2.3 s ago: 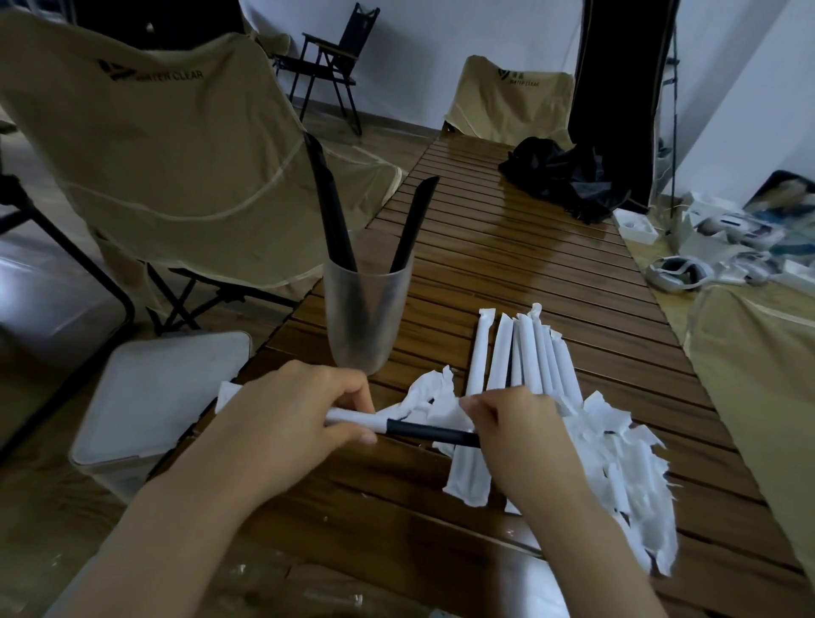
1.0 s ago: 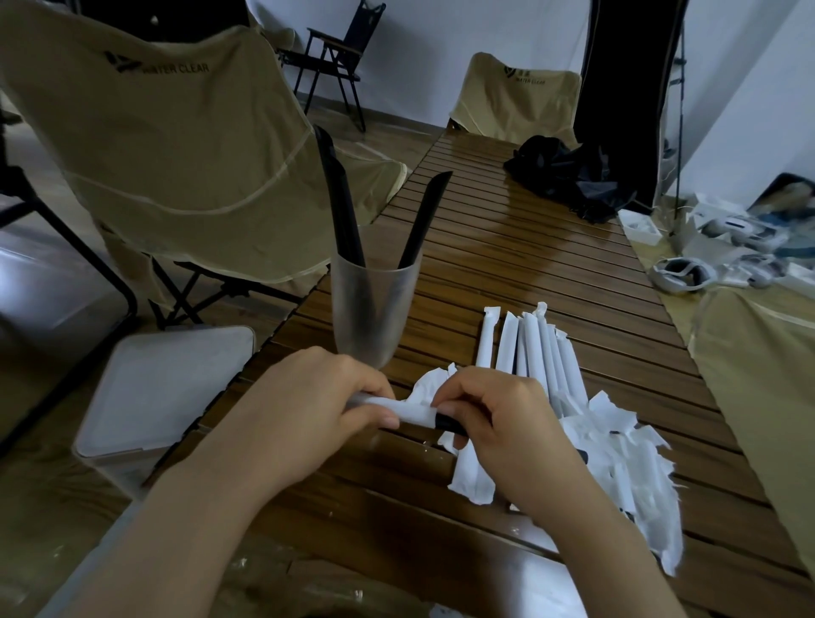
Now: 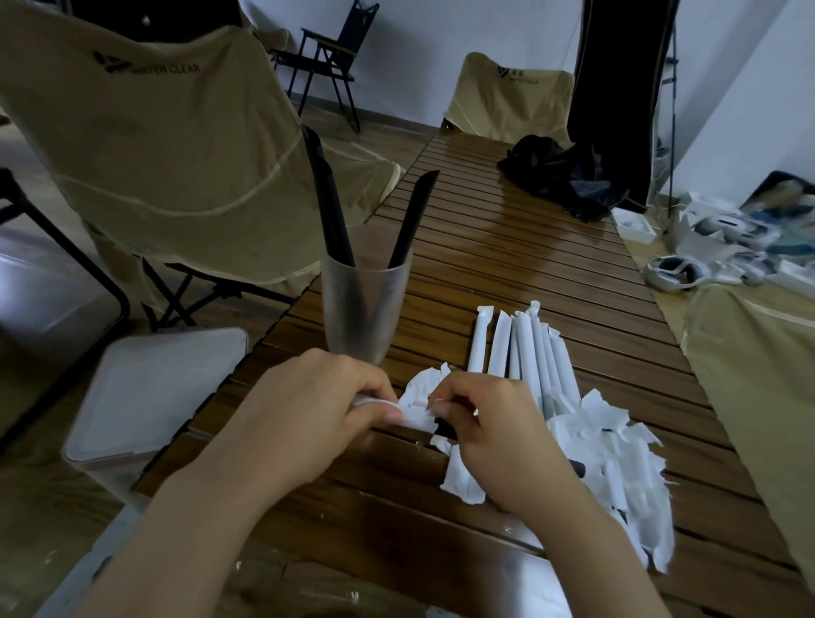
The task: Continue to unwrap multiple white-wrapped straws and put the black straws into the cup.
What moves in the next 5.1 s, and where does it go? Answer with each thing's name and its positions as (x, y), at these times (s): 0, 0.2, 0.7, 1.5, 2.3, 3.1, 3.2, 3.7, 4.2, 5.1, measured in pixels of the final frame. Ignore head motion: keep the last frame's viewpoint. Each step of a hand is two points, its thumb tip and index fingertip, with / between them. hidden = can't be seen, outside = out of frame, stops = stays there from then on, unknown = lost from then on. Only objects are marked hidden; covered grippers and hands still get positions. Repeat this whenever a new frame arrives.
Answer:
black straw (initially in white wrapper): (423, 422) (423, 421) (418, 423) (431, 417) (440, 422) (414, 427) (415, 421) (434, 409) (438, 425) (433, 427)
white paper straw wrapper: (397, 410) (399, 411) (402, 415) (411, 409) (397, 409) (368, 415) (368, 410) (365, 398) (386, 415) (388, 407)
left hand: (412, 402)/(415, 394) (415, 401)/(420, 391) (405, 402)/(409, 405) (421, 392)/(417, 406) (437, 406)/(445, 382) (404, 422)/(404, 408) (403, 414)/(403, 407) (389, 398)/(388, 392) (413, 421)/(419, 407) (411, 405)/(411, 402)
right hand: (442, 402)/(421, 412) (446, 403)/(424, 413) (426, 407)/(412, 416) (419, 394)/(414, 393) (440, 380)/(433, 382) (456, 370)/(443, 359) (438, 383)/(424, 368) (417, 405)/(391, 382) (427, 398)/(406, 399) (424, 407)/(408, 411)

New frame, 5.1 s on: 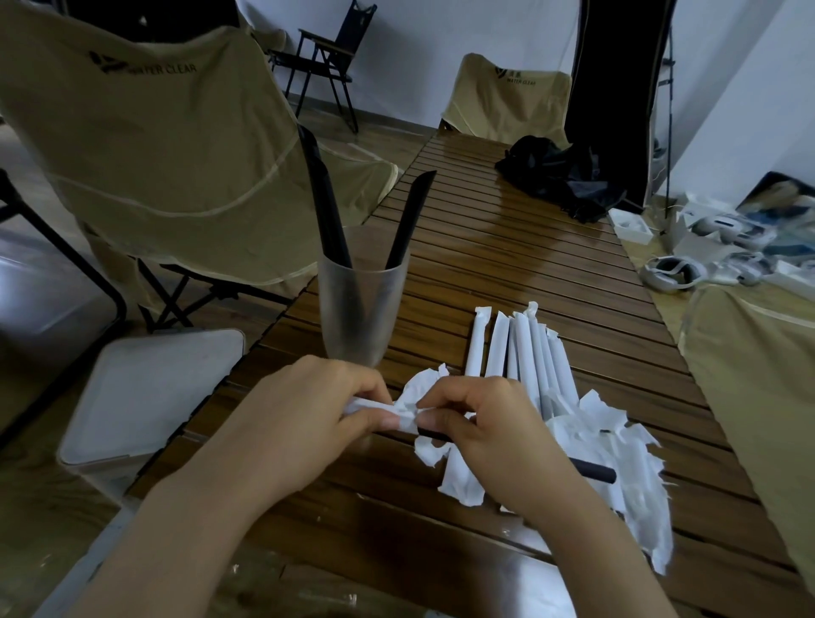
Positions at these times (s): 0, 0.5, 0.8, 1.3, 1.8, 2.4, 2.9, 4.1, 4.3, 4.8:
black straw (initially in white wrapper): (430, 429) (437, 419) (433, 423) (443, 419) (443, 419) (457, 432) (467, 421) (469, 414) (475, 421) (491, 422)
white paper straw wrapper: (385, 409) (386, 408) (390, 409) (382, 398) (365, 399) (385, 411) (355, 398) (354, 389) (354, 397) (380, 404)
left hand: (408, 407)/(408, 404) (415, 400)/(401, 416) (403, 394)/(403, 412) (424, 417)/(428, 392) (412, 397)/(411, 405) (422, 423)/(425, 408) (387, 399)/(394, 386) (376, 387)/(373, 384) (380, 396)/(380, 395) (400, 404)/(397, 400)
right hand: (422, 409)/(406, 413) (424, 389)/(414, 400) (410, 397)/(397, 398) (439, 373)/(432, 378) (437, 378)/(425, 369) (466, 364)/(463, 364) (410, 396)/(398, 378) (427, 405)/(408, 388) (437, 413)/(411, 392) (420, 394)/(402, 400)

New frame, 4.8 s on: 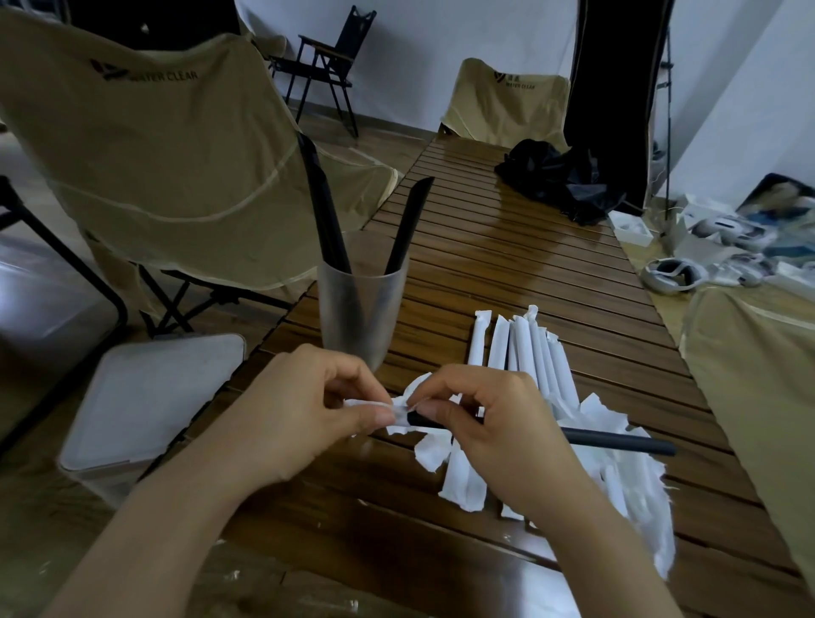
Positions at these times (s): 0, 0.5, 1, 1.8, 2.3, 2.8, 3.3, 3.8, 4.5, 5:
black straw (initially in white wrapper): (490, 427) (508, 448) (518, 437) (547, 438) (542, 441) (538, 384) (628, 223) (386, 264) stops
black straw (initially in white wrapper): (497, 359) (497, 359) (497, 359) (497, 359) (497, 359) (497, 359) (497, 359) (497, 359) (497, 359) (513, 380)
white paper straw wrapper: (379, 409) (393, 409) (383, 402) (403, 396) (409, 397) (366, 417) (355, 412) (355, 412) hidden hidden
left hand: (399, 409)/(396, 405) (417, 411)/(414, 406) (406, 407)/(395, 397) (432, 404)/(419, 378) (430, 410)/(415, 389) (386, 436)/(394, 402) (346, 373)/(357, 364) (322, 362)/(337, 354) (399, 389)/(409, 380) (417, 424)/(430, 411)
right hand: (419, 398)/(402, 405) (429, 387)/(418, 399) (404, 390)/(393, 388) (420, 377)/(414, 386) (438, 372)/(424, 386) (459, 351)/(450, 333) (751, 177)/(701, 170) (387, 311)/(430, 201) (472, 424)/(484, 401) (510, 416)/(522, 394)

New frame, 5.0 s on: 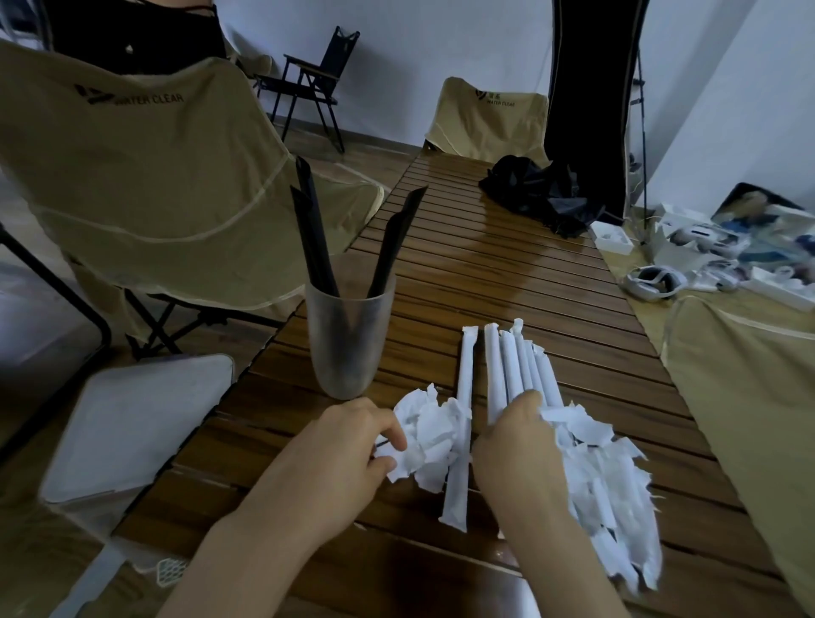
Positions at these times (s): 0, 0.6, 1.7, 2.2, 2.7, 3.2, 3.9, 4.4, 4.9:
black straw (initially in white wrapper): (497, 401) (424, 259) (362, 411) (358, 423) (342, 420) (327, 425) (274, 415) (248, 414) (249, 425)
left hand: (408, 443)/(420, 429) (437, 369)/(438, 295) (398, 395)/(402, 400) (387, 396)/(389, 403) (409, 404)/(408, 403) (426, 429)/(428, 422) (358, 411)/(360, 403) (336, 409)/(342, 398) (342, 417)/(349, 403)
right hand: (499, 431)/(510, 408) (472, 346)/(453, 345) (441, 392)/(426, 411) (433, 399)/(415, 416) (422, 410)/(408, 417) (461, 392)/(451, 398) (527, 377)/(518, 380) (538, 374)/(530, 374) (541, 372)/(535, 372)

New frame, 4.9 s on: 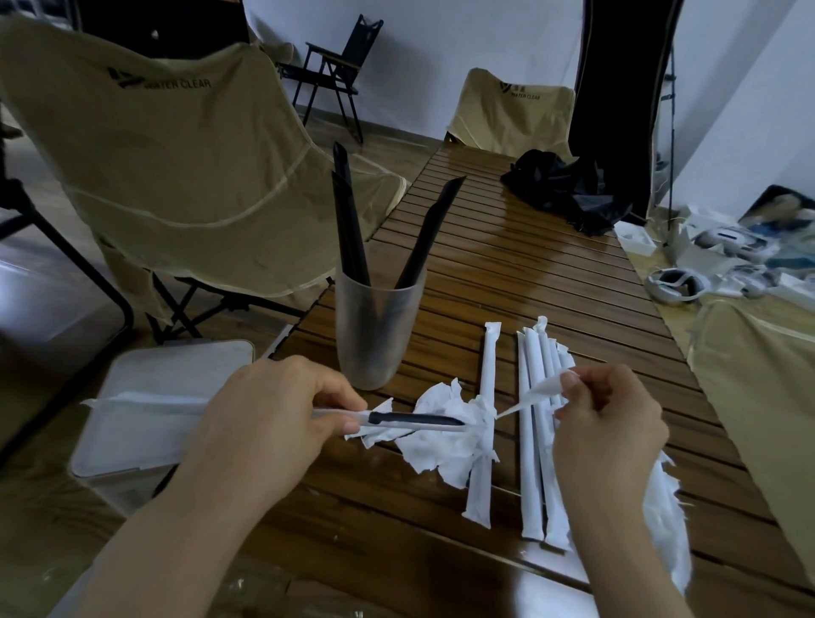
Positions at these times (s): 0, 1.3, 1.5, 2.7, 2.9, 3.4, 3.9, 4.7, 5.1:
black straw (initially in white wrapper): (287, 412) (302, 406) (303, 405) (298, 395) (268, 399) (308, 410) (340, 410) (370, 413) (381, 415)
left hand: (371, 408)/(378, 394) (375, 385)/(387, 379) (373, 382)/(385, 388) (362, 353)/(379, 360) (345, 367)/(358, 369) (383, 398)/(394, 384) (374, 393)/(378, 391) (395, 396)/(403, 402) (412, 400)/(432, 377)
right hand: (573, 371)/(567, 371) (455, 406)/(459, 410) (465, 393)/(463, 400) (460, 423)/(451, 432) (489, 416)/(486, 417) (434, 412)/(441, 373) (452, 409)/(446, 396) (432, 402)/(429, 402) (442, 406)/(432, 417)

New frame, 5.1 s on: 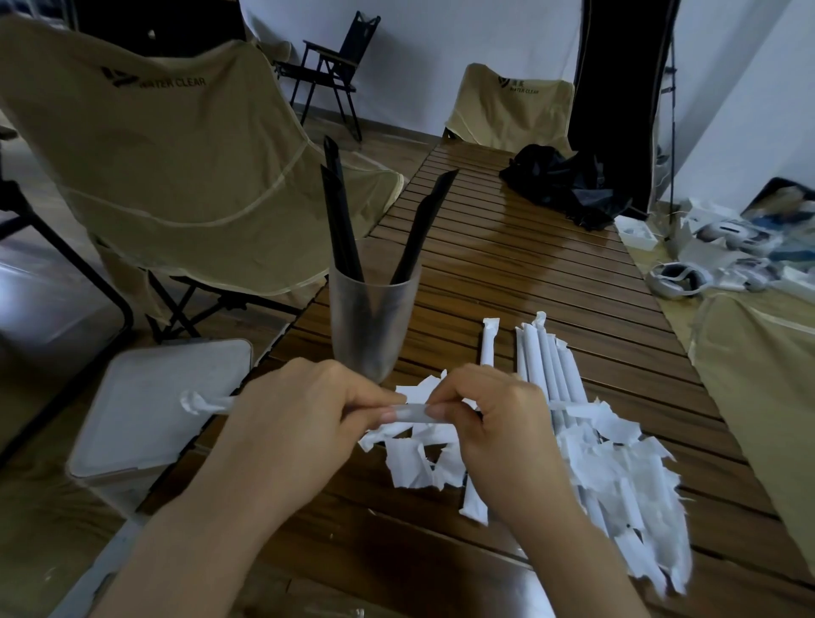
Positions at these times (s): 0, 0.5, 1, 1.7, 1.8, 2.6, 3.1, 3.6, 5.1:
black straw (initially in white wrapper): (376, 412) (371, 403) (364, 399) (352, 398) (347, 399) (343, 397) (346, 383) (358, 393) (398, 396)
left hand: (406, 396)/(427, 374) (397, 381)/(404, 381) (409, 371)/(425, 355) (385, 368)/(393, 364) (377, 372)/(384, 371) (363, 364)/(358, 398) (352, 348)/(350, 396) (370, 387)/(382, 370) (408, 383)/(418, 374)
right hand: (438, 403)/(427, 413) (447, 388)/(436, 403) (431, 382)/(442, 392) (418, 395)/(414, 406) (412, 397)/(409, 406) (416, 397)/(406, 409) (446, 404)/(437, 409) (423, 380)/(430, 357) (424, 388)/(427, 368)

